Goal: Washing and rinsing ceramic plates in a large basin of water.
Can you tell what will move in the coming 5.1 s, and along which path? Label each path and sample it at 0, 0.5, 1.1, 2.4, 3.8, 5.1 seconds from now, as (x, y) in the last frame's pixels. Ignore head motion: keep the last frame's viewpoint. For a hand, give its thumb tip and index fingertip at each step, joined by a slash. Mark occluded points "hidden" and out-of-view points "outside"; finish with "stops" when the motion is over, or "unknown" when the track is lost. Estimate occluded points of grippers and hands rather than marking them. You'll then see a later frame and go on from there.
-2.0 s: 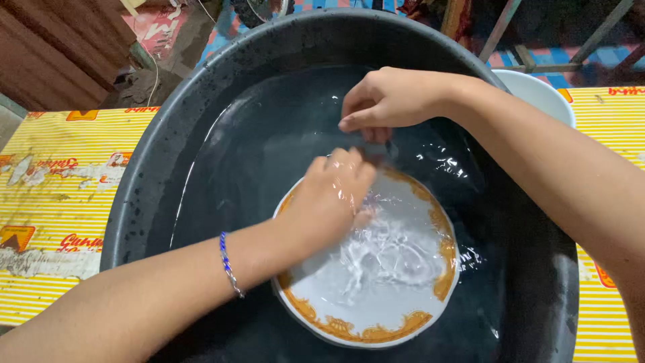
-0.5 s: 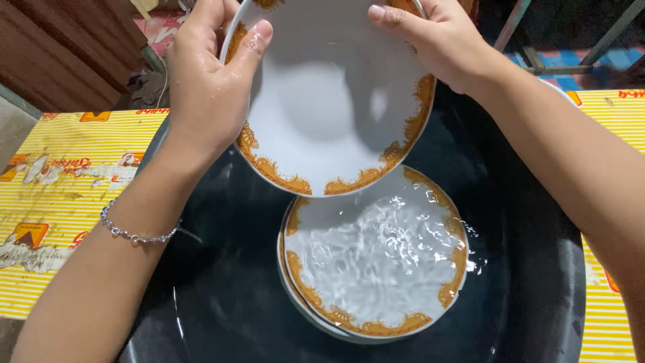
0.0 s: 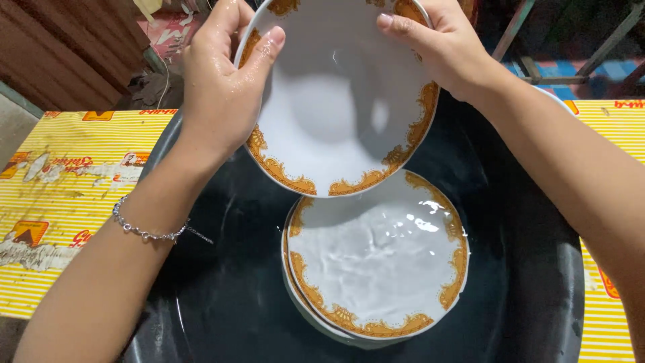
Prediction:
white plate with gold rim: (336, 89) (335, 91) (335, 90) (613, 110) (597, 270) (597, 270)
left hand: (274, 34)/(257, 49) (278, 32)/(254, 49) (279, 32)/(252, 46) (385, 216)/(376, 207) (344, 202)/(345, 169) (400, 316)/(431, 260)
right hand: (386, 26)/(389, 45) (385, 27)/(389, 49) (389, 25)/(395, 48) outside/(644, 33) (439, 170)/(456, 159) (351, 140)/(364, 133)

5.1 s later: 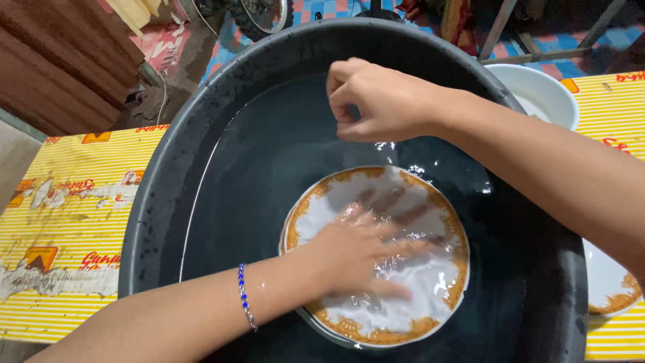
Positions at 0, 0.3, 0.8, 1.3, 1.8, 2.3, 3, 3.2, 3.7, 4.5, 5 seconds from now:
left hand: (407, 302)/(436, 246) (372, 225)/(372, 172) (421, 303)/(452, 231) (410, 315)/(440, 262) (406, 297)/(443, 266) (411, 273)/(424, 201) (408, 283)/(435, 221) (382, 233)/(420, 186) (399, 276)/(440, 224) (391, 244)/(398, 193) (383, 235)/(399, 194)
right hand: (347, 132)/(360, 123) (350, 153)/(352, 134) (349, 129)/(338, 107) outside outside outside outside (598, 49)/outside (297, 163)/(237, 142) (332, 170)/(332, 168) (348, 168)/(333, 171)

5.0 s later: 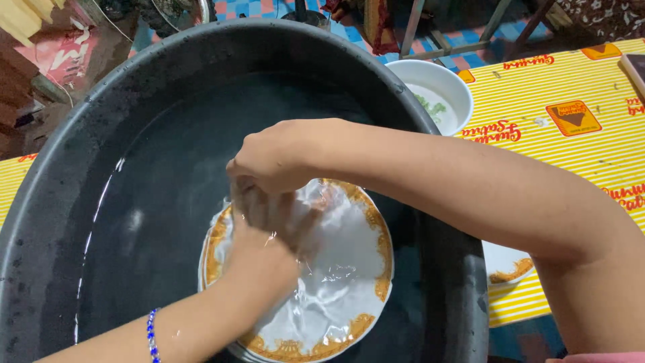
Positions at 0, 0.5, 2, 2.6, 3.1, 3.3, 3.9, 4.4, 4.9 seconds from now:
left hand: (314, 248)/(325, 203) (352, 296)/(372, 239) (339, 261)/(350, 207) (337, 271)/(366, 223) (359, 294)/(371, 236) (355, 285)/(375, 232) (356, 297)/(372, 235) (321, 256)/(332, 203) (323, 266)/(342, 205)
right hand: (266, 185)/(252, 189) (260, 185)/(241, 181) (262, 178)/(241, 182) (264, 176)/(248, 184) (270, 177)/(251, 181) (269, 174)/(254, 180) (260, 172)/(258, 177) (232, 168)/(232, 143) (240, 173)/(242, 161)

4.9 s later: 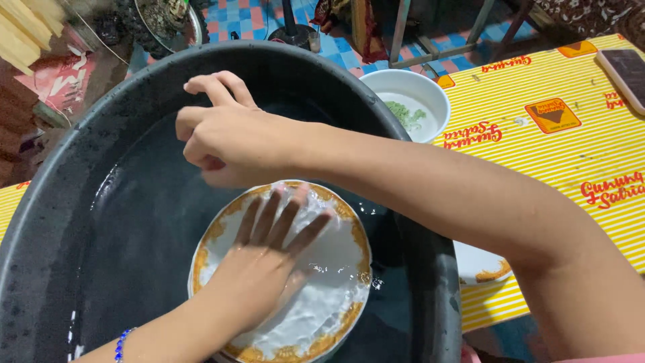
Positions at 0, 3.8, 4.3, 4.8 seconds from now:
white plate with gold rim: (281, 272) (262, 268) stops
left hand: (313, 272)/(328, 211) (312, 259)/(296, 190) (314, 276)/(323, 214) (350, 315)/(371, 249)

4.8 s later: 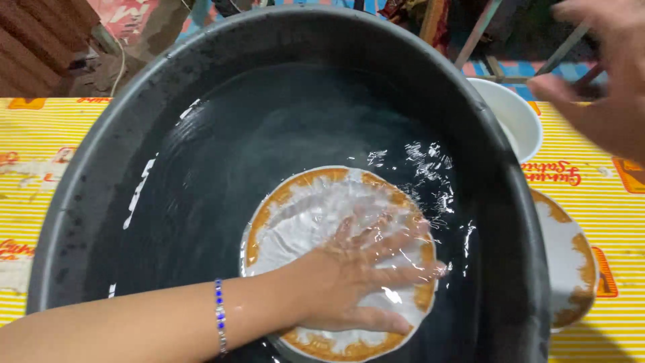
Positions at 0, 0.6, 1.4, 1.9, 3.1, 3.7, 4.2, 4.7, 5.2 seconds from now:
white plate with gold rim: (341, 263) (341, 263) (341, 263) (341, 266) (343, 250) (343, 245) (357, 247) (351, 239) (345, 239)
left hand: (398, 328)/(435, 267) (325, 219)/(310, 165) (358, 288)/(388, 221) (383, 338)/(432, 273) (361, 255)/(360, 206) (373, 259)/(378, 209) (401, 339)/(446, 283) (394, 335)/(390, 249) (387, 327)/(411, 270)

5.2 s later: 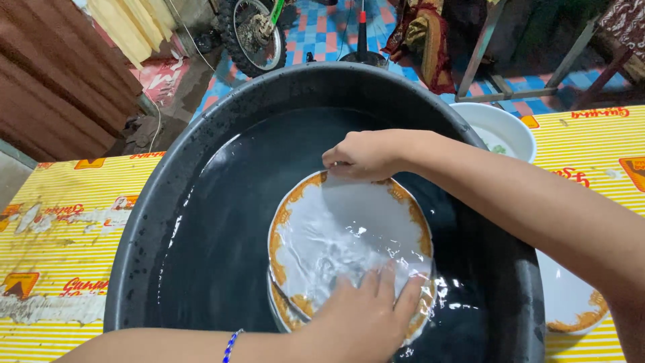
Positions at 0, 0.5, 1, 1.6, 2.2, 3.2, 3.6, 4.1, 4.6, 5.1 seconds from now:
white plate with gold rim: (351, 248) (368, 241) (356, 187) (329, 221) (351, 256) (356, 268) (356, 270) (360, 271) (359, 271) (353, 258)
left hand: (402, 332)/(419, 276) (407, 310)/(432, 257) (329, 179)/(343, 127) (306, 133)/(320, 142) (323, 191)/(308, 196) (381, 254)/(378, 213) (399, 296)/(408, 245) (368, 230)/(361, 202) (405, 322)/(422, 262) (360, 215)/(356, 189)
right hand: (332, 173)/(336, 174) (334, 185)/(344, 183) (361, 180)/(360, 181) (376, 164)/(362, 160) (361, 166)/(374, 165) (314, 156)/(338, 190) (356, 179)/(373, 180) (330, 160)/(341, 174) (329, 188)/(350, 220) (338, 156)/(357, 166)

